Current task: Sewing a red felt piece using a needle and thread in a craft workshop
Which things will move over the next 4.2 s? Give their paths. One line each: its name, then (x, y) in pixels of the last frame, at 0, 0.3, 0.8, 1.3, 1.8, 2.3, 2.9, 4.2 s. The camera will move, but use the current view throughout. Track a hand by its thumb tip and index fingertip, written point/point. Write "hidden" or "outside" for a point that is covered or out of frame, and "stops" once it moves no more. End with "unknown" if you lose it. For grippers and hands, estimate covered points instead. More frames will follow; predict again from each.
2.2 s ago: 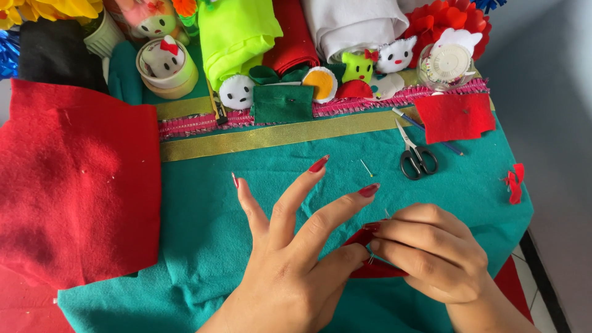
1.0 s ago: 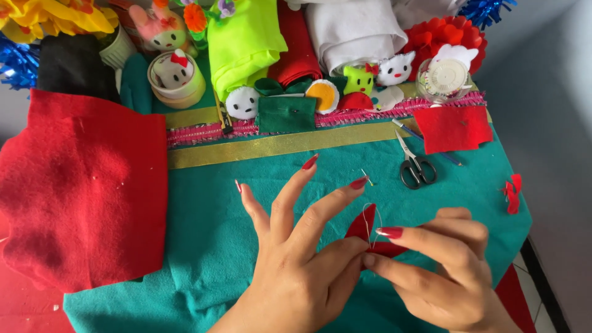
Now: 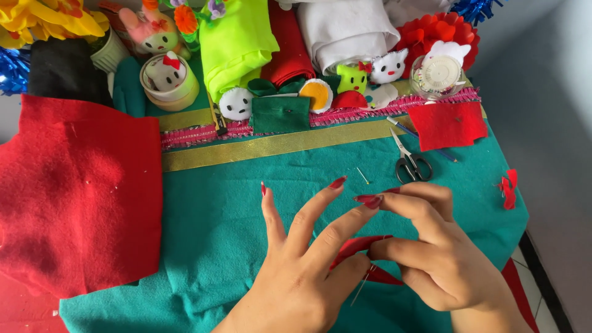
red felt piece with two pointed tips: (364, 253) (364, 254) (365, 247) (365, 249) (358, 234) stops
sewing needle with white thread: (358, 292) (359, 287) (361, 268) (370, 299) (374, 321) (366, 286) (359, 252) (360, 251)
left hand: (365, 258)/(353, 272) (366, 252)/(345, 273) (353, 249)/(349, 260) (355, 252)/(351, 260) (351, 243)/(349, 249) (347, 242)/(347, 249) (349, 241)/(348, 246) (351, 243)/(347, 254)
right hand: (404, 248)/(372, 252) (424, 239)/(385, 238) (359, 269)/(356, 273) (378, 311)/(364, 311) (374, 326)/(361, 316) unknown

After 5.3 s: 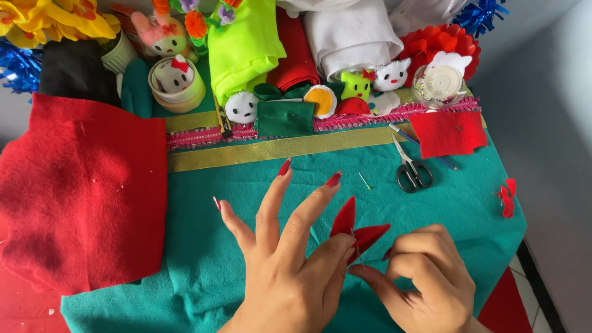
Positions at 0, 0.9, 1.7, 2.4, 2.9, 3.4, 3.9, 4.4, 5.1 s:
red felt piece with two pointed tips: (357, 233) (364, 253) (370, 256) (372, 257) (371, 257) (369, 267) (369, 273) (376, 277) (382, 279)
sewing needle with white thread: (353, 256) (395, 209) (396, 250) (374, 258) (371, 259) (368, 254) (366, 259) (373, 259) (379, 264)
left hand: (349, 242)/(347, 253) (369, 254)/(345, 269) (373, 259)/(348, 273) (365, 249)/(350, 271) (366, 247)/(352, 268) (357, 245)/(347, 271) (357, 247)/(344, 277) (363, 256)/(348, 281) (371, 262)/(356, 284)
right hand: (353, 267)/(390, 278) (397, 211)/(391, 215) (405, 236)/(397, 231) (377, 252)/(376, 247) (373, 252)/(374, 248) (372, 252)/(370, 244) (378, 252)/(369, 253) (383, 248)/(370, 247) (391, 248)/(377, 249)

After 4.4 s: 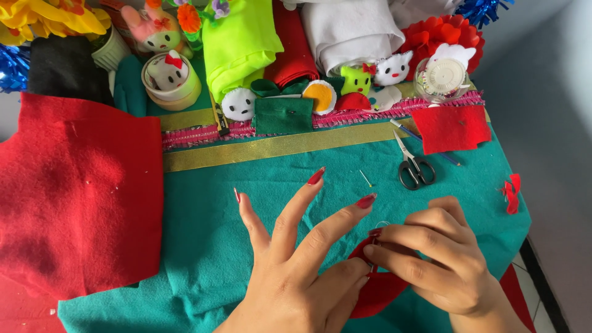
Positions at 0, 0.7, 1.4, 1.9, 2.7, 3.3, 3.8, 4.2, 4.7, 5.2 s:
red felt piece with two pointed tips: (376, 281) (382, 284) (388, 297) (376, 275) (350, 232) (350, 231) stops
sewing needle with white thread: (373, 261) (379, 266) (385, 275) (372, 270) (350, 310) (356, 272) (352, 254) (353, 253) (354, 254) (359, 251)
left hand: (363, 259)/(347, 285) (370, 266)/(356, 289) (376, 276)/(357, 300) (362, 271)/(359, 287) (338, 239)/(340, 245) (338, 241)/(343, 247) (342, 245)/(343, 254) (345, 245)/(346, 254) (347, 247)/(348, 254) (350, 249)/(351, 258)
right hand: (383, 250)/(369, 249) (391, 250)/(377, 250) (390, 258)/(382, 265) (442, 254)/(422, 265) outside/(336, 326) (368, 285)/(361, 268) (357, 264)/(358, 259) (361, 262)/(360, 256) (363, 259)/(363, 256) (363, 256)/(369, 254)

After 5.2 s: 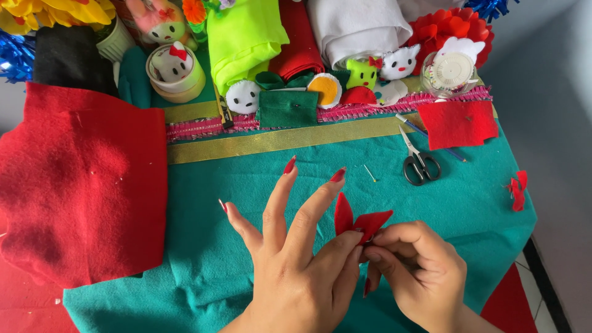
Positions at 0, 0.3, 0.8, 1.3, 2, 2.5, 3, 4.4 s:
red felt piece with two pointed tips: (361, 224) (368, 224) (359, 224) (367, 238) (377, 260) (381, 263) (384, 269) (381, 271)
sewing needle with white thread: (364, 245) (370, 246) (359, 260) (369, 247) (421, 221) (429, 213) (384, 265) (378, 278)
left hand: (357, 242)/(357, 251) (359, 241)/(353, 257) (352, 237)/(350, 248) (371, 242)/(358, 259) (375, 260)/(363, 283) (364, 253)/(363, 282) (360, 248)/(357, 280) (373, 255)/(361, 280)
right hand: (369, 250)/(375, 248) (372, 250)/(385, 248) (357, 274)/(395, 271) (373, 256)/(368, 242) (434, 226)/(429, 213) (441, 221)/(435, 219) (392, 261)/(387, 254) (389, 254)/(386, 250)

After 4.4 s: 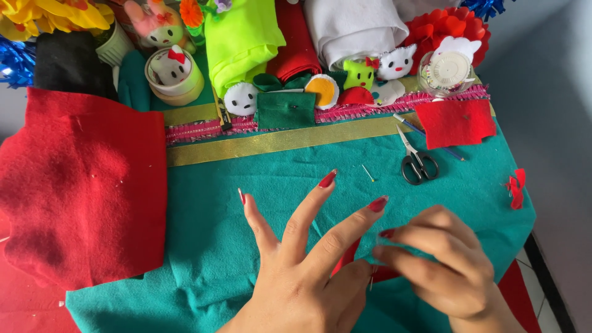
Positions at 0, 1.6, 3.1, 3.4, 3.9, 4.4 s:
red felt piece with two pointed tips: (376, 270) (365, 236) (362, 234) stops
sewing needle with white thread: (372, 277) hidden (363, 261) (365, 259) stops
left hand: (367, 255)/(355, 279) (356, 246)/(356, 259) (352, 253)/(351, 268) (343, 247)/(349, 275) (347, 248)/(352, 273) (345, 247)/(348, 268)
right hand: (384, 253)/(381, 249) (364, 277)/(386, 275) (367, 263)/(370, 263) (368, 263)/(371, 263) (371, 264)/(380, 241) (371, 259)/(365, 246)

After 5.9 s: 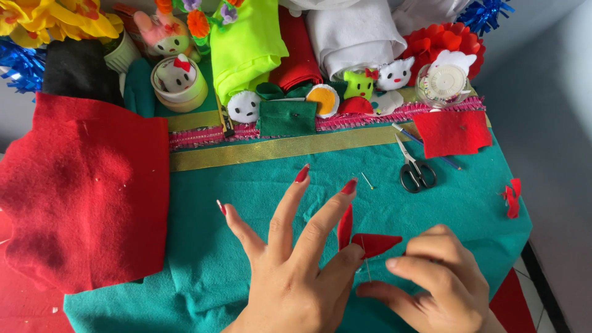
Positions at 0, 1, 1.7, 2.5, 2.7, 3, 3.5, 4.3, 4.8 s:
red felt piece with two pointed tips: (364, 240) (375, 263) (382, 270) (371, 269) (371, 271) (379, 278) (377, 280) (374, 279) (379, 284)
sewing needle with white thread: (368, 272) (434, 215) (411, 280) (383, 277) (383, 277) (383, 276) (379, 275) (373, 277) (377, 284)
left hand: (355, 250)/(354, 265) (364, 267)/(380, 224) (362, 261)/(380, 237) (354, 260)/(380, 222) (355, 259)/(378, 222) (353, 260)/(380, 223) (354, 256)/(374, 253) (367, 260)/(362, 278) (374, 267)/(357, 292)
right hand: (359, 288)/(393, 262) (447, 208)/(440, 210) (422, 264)/(412, 257) (402, 269)/(392, 266) (403, 266)/(391, 266) (398, 263)/(390, 264) (400, 255)/(390, 261) (384, 258)/(377, 257) (392, 257)/(378, 267)

